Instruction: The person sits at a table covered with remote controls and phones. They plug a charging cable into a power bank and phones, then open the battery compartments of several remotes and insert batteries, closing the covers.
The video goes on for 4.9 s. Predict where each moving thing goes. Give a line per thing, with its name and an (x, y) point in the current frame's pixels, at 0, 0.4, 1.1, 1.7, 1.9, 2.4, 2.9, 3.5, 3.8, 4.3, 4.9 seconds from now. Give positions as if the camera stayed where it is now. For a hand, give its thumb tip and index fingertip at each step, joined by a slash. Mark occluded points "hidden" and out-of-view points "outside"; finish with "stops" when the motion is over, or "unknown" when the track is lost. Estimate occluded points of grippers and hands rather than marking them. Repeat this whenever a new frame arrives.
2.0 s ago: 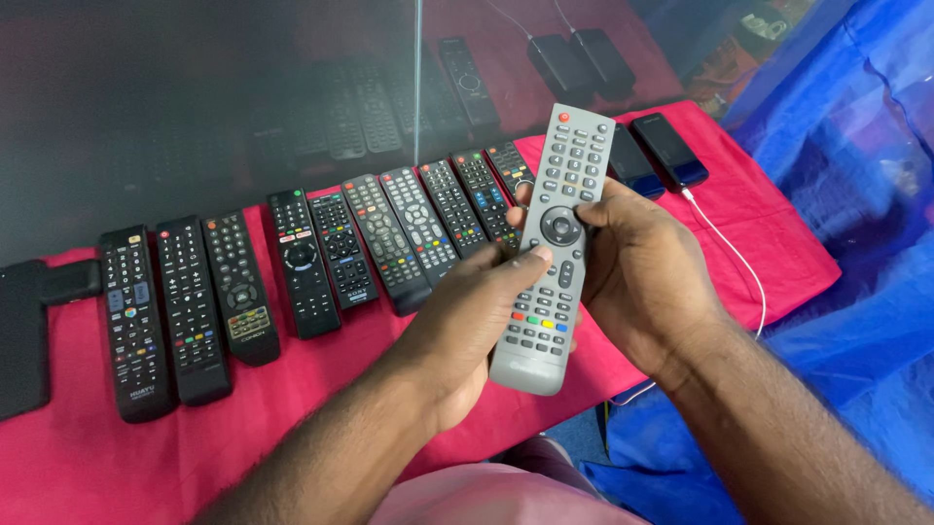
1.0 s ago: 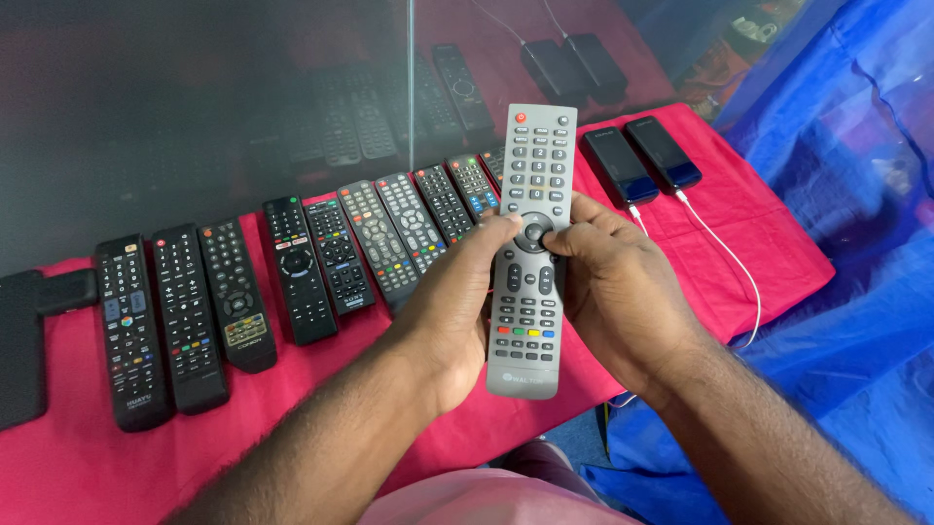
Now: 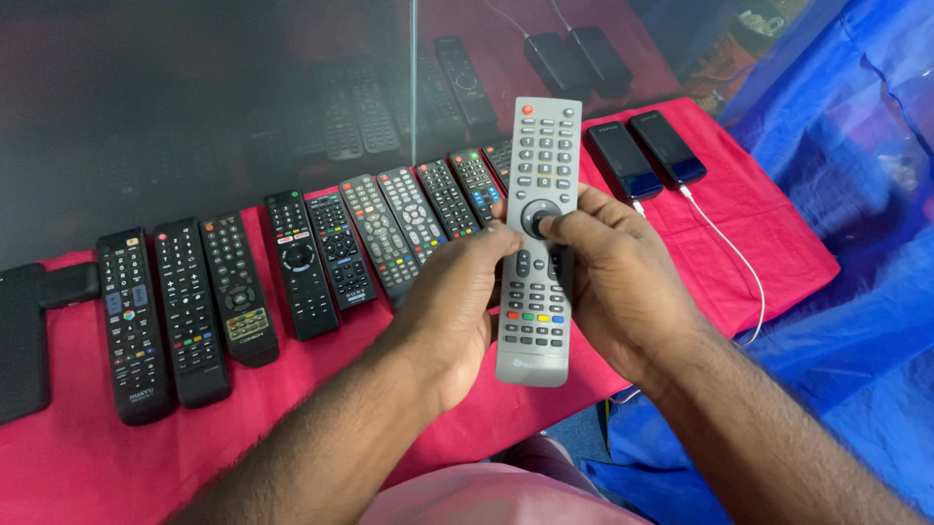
light grey remote control: (540, 238) (530, 232) (534, 202) (530, 205) (527, 204) (543, 197) (535, 200) (527, 203) (540, 207) (526, 194) (540, 185)
left hand: (515, 242)/(537, 246) (514, 230)/(532, 244) (518, 221)/(525, 235) (517, 232)/(525, 233) (516, 236)/(517, 234) (524, 244)/(531, 226) (521, 243)/(527, 228) (518, 264)/(523, 227) (530, 260)/(536, 229) (512, 269)/(520, 213) (526, 277)/(520, 199)
right hand: (547, 225)/(521, 193) (551, 219)/(518, 197) (553, 223)/(533, 216) (549, 234)/(529, 217) (545, 234)/(528, 221) (551, 224)/(535, 211) (565, 217)/(527, 214) (549, 245)/(527, 218) (544, 243)/(534, 213) (529, 265)/(519, 196) (544, 248)/(531, 195)

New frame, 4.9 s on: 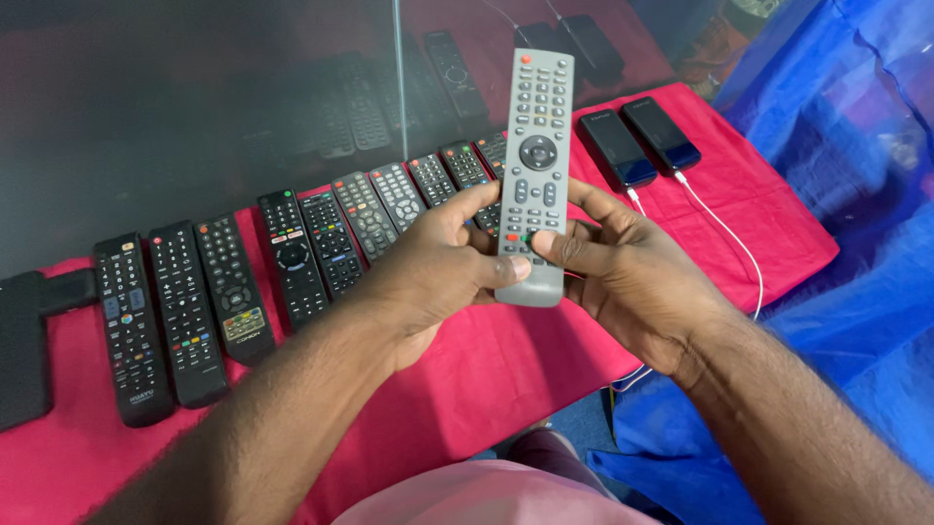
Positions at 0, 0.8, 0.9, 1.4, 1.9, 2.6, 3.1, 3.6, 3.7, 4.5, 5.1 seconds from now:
light grey remote control: (536, 174) (542, 184) (545, 186) (568, 184) (579, 166) stops
black Vertex remote control: (493, 155) (493, 155) (493, 155) (493, 155) (493, 155) (493, 155) (493, 155) (556, 178) (555, 182) (609, 183) (536, 156)
black and red battery: hidden hidden hidden hidden hidden hidden hidden hidden hidden (519, 227) (497, 211)
left hand: (525, 265)/(516, 189) (523, 259)/(524, 216) (528, 258)/(537, 238) (560, 252)/(559, 236) (569, 219)/(549, 202) (590, 218)/(570, 209) (555, 233)/(545, 238) (500, 270)/(503, 274) (501, 267)/(506, 272) (501, 181)/(528, 220) (458, 113)/(520, 168)
right hand: (541, 235)/(527, 184) (558, 262)/(540, 230) (563, 264)/(545, 231) (592, 251)/(577, 228) (593, 210)/(583, 199) (591, 225)/(582, 204) (549, 229)/(555, 196) (524, 248)/(539, 226) (528, 252)/(540, 246) (537, 275)/(570, 246) (516, 251)/(520, 192)

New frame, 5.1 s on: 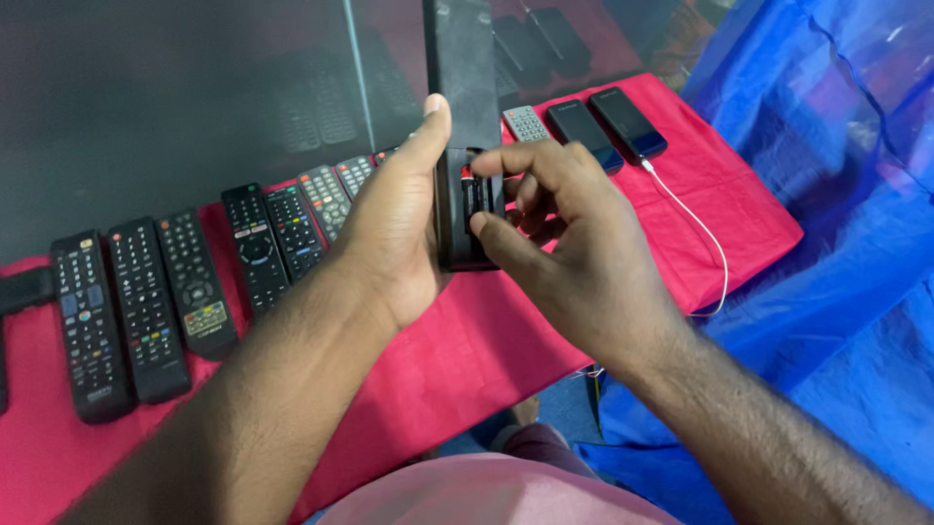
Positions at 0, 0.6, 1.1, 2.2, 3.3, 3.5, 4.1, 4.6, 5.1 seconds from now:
black Vertex remote control: (466, 131) (452, 149) (431, 123) (427, 127) (438, 147) (453, 159) (442, 145) (439, 140) (445, 137)
black and red battery: (468, 195) (451, 217) (438, 190) (529, 194) hidden hidden hidden hidden hidden
black and red battery: (482, 200) (468, 237) (454, 218) (446, 193) (453, 206) (469, 220) (450, 205) (452, 203) (457, 196)
left hand: (426, 102)/(490, 154) (420, 118)/(477, 157) (394, 87)/(454, 134) (394, 82)/(446, 134) (419, 106)/(454, 149) (437, 114)/(473, 148) (422, 104)/(458, 149) (415, 95)/(457, 137) (416, 100)/(467, 141)
right hand: (485, 232)/(485, 175) (450, 208)/(470, 197) (443, 191)/(454, 156) (467, 227)/(464, 173) (475, 247)/(449, 209) (475, 218)/(460, 190) (468, 240)/(452, 197) (467, 241)/(448, 194) (475, 207)/(463, 189)

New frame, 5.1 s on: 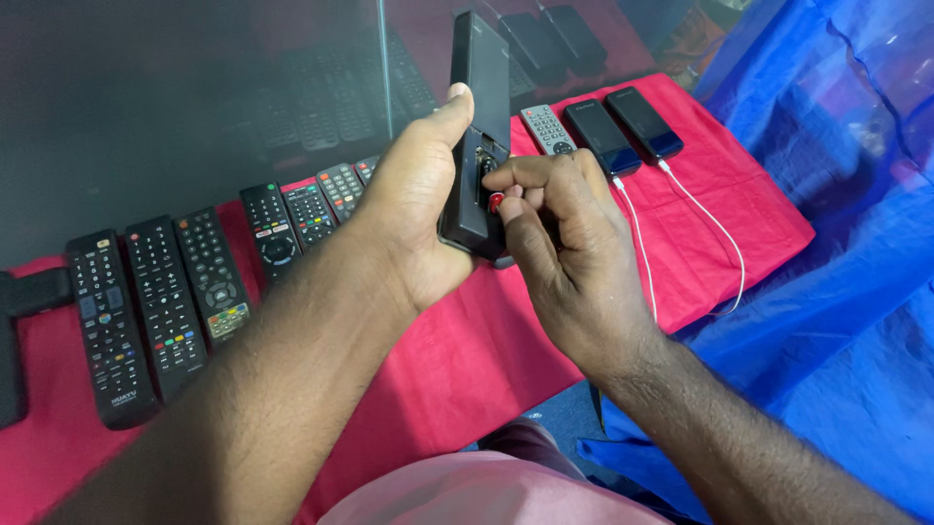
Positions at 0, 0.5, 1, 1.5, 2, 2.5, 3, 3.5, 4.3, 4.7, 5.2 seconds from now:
black Vertex remote control: (479, 131) (468, 138) (483, 157) (478, 118) (500, 57) (449, 68) (474, 72) (441, 74) (431, 94) (438, 94) (481, 103)
black and red battery: hidden hidden hidden (596, 231) (613, 196) hidden hidden hidden (586, 196) (593, 179) (627, 135)
black and red battery: (493, 191) (487, 209) (535, 172) (578, 185) (600, 183) (602, 170) (582, 237) (576, 191) (569, 128) (584, 97) (493, 152)
left hand: (449, 92)/(500, 135) (434, 91)/(482, 139) (451, 105)/(499, 153) (437, 66)/(532, 99) outside/(488, 32) (433, 9)/(463, 59) outside/(442, 14) (361, 6)/(436, 54) (355, 28)/(460, 56) (359, 29)/(463, 56) outside/(522, 13)
right hand: (512, 203)/(499, 185) (485, 241)/(478, 192) (565, 121)/(548, 164) (590, 162)/(571, 168) (607, 113)/(602, 160) (572, 81)/(576, 163) (603, 125)/(502, 193) (502, 158)/(506, 218) (608, 106)/(579, 122) (606, 70)/(559, 101) (501, 134)/(529, 105)

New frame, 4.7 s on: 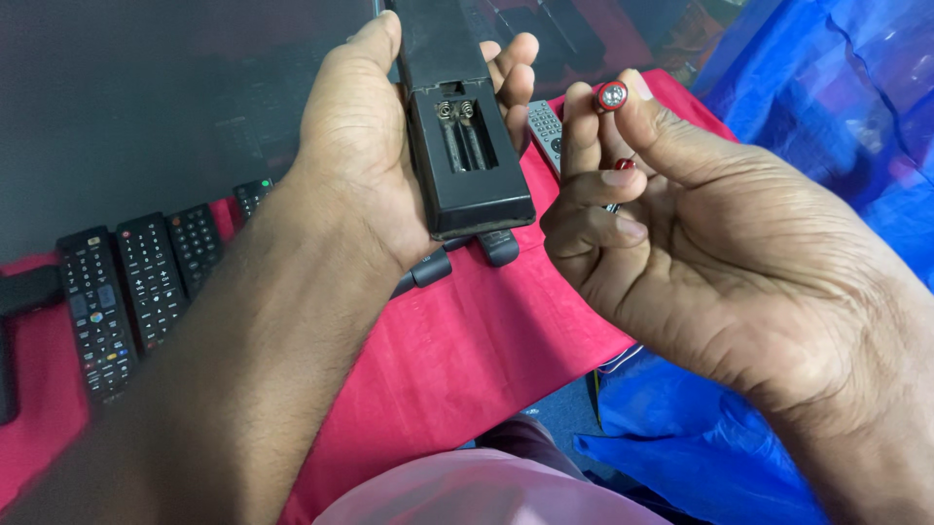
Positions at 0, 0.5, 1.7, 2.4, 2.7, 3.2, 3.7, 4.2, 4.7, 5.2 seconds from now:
black Vertex remote control: (454, 90) (501, 102) (514, 119) (492, 204) (480, 192) (472, 181) (481, 185) stops
black and red battery: (617, 185) (659, 141) (603, 170) (598, 244) (596, 266) (594, 295) (570, 238) (510, 228) (502, 231) (500, 236)
black and red battery: (611, 99) (515, 155) (506, 179) (486, 226) (479, 242) (473, 235) (483, 238) stops
left hand: (373, 21)/(481, 52) outside/(548, 8) outside/(557, 43) (456, 122)/(544, 161) (434, 118)/(517, 148) (425, 109)/(513, 141) (435, 108)/(520, 139) (435, 100)/(518, 133) (434, 100)/(517, 134) (438, 108)/(523, 143)
right hand: (636, 71)/(585, 103) (524, 137)/(556, 107) (495, 167)/(521, 159) (482, 254)/(509, 244) (485, 289)/(490, 253) (598, 254)/(584, 249) (567, 213)/(566, 194) (515, 268)/(538, 258) (506, 278)/(529, 279) (515, 273)/(522, 260)

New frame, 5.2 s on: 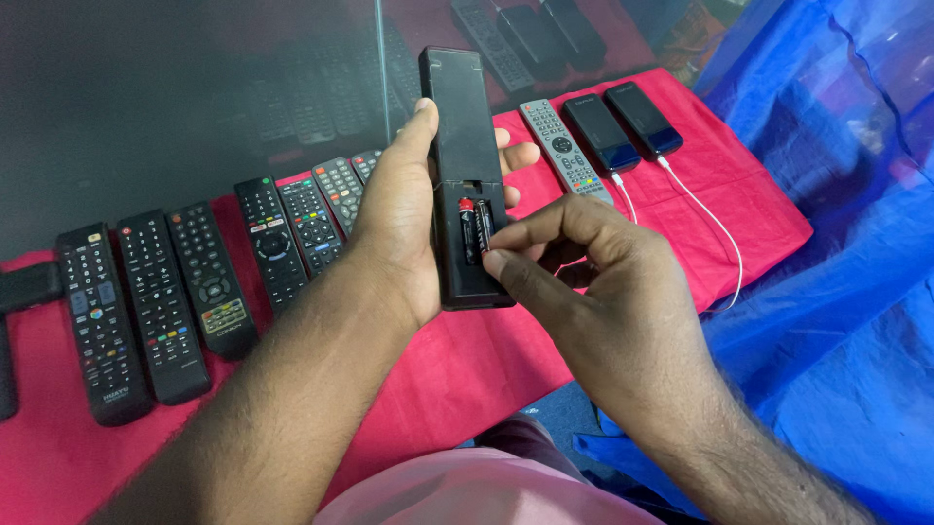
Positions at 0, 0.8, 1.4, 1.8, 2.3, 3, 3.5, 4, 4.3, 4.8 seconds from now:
black Vertex remote control: (466, 176) (463, 178) (467, 184) (469, 196) (507, 201) (526, 233) (513, 236) (516, 260) (534, 281) (540, 287)
left hand: (420, 106)/(504, 140) (415, 103)/(500, 140) (427, 109)/(495, 148) (474, 127)/(480, 178) (485, 173)/(505, 173) (510, 225)/(522, 209) (491, 190)/(505, 202) (508, 220)/(525, 224) (525, 248)/(541, 239) (533, 251)/(544, 249)
right hand: (498, 267)/(505, 254) (494, 256)/(513, 268) (500, 258)/(504, 259) (500, 244)/(486, 243) (535, 258)/(515, 246) (546, 219)/(506, 242) (534, 229)/(502, 247) (537, 192)/(514, 199) (521, 171)/(508, 188) (536, 172)/(527, 183)

